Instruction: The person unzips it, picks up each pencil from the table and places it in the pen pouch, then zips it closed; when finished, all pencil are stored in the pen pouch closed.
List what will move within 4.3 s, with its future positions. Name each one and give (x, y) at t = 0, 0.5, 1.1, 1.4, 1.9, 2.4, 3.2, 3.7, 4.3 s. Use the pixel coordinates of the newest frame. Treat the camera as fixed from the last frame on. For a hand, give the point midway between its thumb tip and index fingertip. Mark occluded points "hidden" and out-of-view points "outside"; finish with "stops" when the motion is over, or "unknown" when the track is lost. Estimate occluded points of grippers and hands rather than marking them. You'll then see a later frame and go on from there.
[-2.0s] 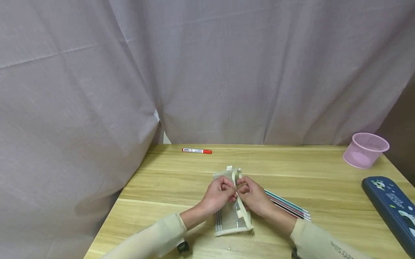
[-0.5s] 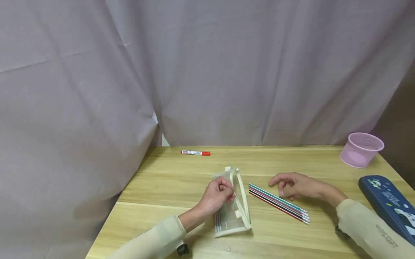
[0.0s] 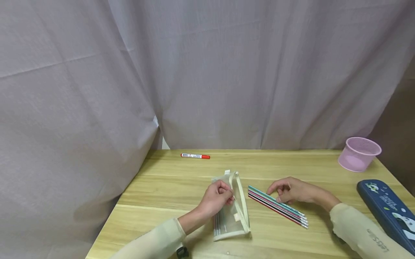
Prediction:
teal striped pencil: (276, 200) (277, 197) (276, 197) (273, 191) (253, 184) (247, 187) (238, 195) (236, 196) hidden
right hand: (279, 196) (280, 193) (277, 194) (276, 188) (257, 178) (253, 182) (244, 196) (242, 196) (255, 187)

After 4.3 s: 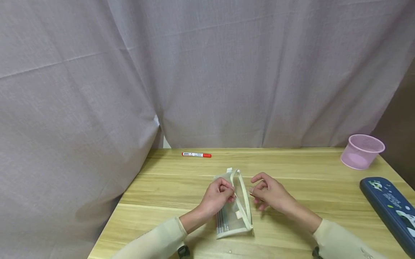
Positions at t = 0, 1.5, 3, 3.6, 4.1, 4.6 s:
teal striped pencil: (280, 202) (280, 202) (281, 197) (266, 183) (255, 187) (246, 193)
right hand: (257, 185) (280, 197) (279, 194) (269, 173) (261, 177) (251, 186)

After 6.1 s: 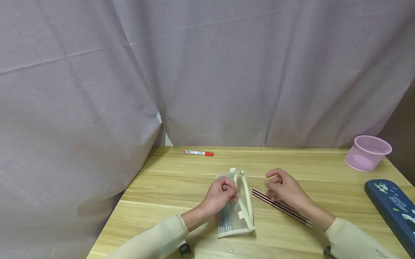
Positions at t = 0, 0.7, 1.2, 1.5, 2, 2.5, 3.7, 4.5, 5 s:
red striped pencil: (283, 204) (283, 204) (283, 204) (283, 204) (284, 202) (285, 199) (261, 181) (244, 193) (243, 195)
right hand: (271, 179) (286, 194) (287, 200) (286, 200) (287, 198) (285, 196) (264, 174) (249, 190) (247, 193)

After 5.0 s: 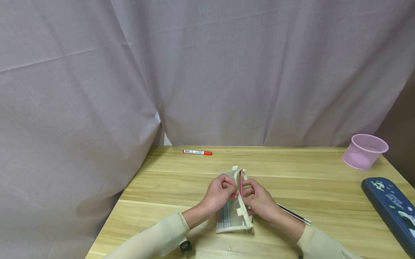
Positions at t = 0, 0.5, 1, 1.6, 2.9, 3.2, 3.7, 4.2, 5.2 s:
black striped pencil: (283, 208) (283, 208) (283, 208) (283, 208) (286, 201) (285, 200) (286, 197) (262, 180) (244, 191)
right hand: (246, 191) (252, 187) (275, 181) (282, 196) (285, 196) (286, 196) (284, 192) (267, 173) (251, 185)

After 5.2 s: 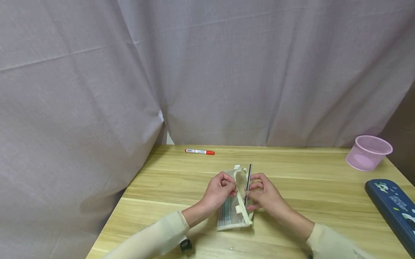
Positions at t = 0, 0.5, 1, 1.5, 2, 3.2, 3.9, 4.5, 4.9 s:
red striped pencil: (284, 209) (284, 209) (284, 209) (284, 209) (284, 209) (284, 209) (284, 206) (283, 205) (279, 200)
right hand: (254, 185) (250, 187) (249, 188) (248, 188) (248, 189) (282, 198) (282, 203) (280, 203) (279, 194)

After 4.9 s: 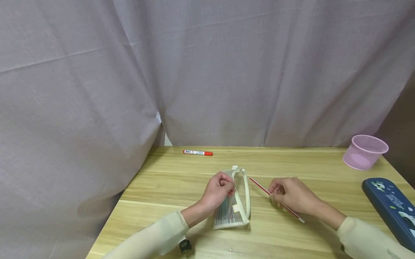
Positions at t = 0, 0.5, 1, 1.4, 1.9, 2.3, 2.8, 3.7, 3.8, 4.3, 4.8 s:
red striped pencil: (277, 200) (269, 184) (260, 183) (252, 183) (248, 191) (245, 192) (243, 192) (241, 190) (241, 189) (242, 188) hidden
right hand: (277, 194) (271, 177) (265, 174) (259, 173) (255, 183) (250, 184) (248, 185) (261, 200) (263, 204) (259, 214) (253, 213)

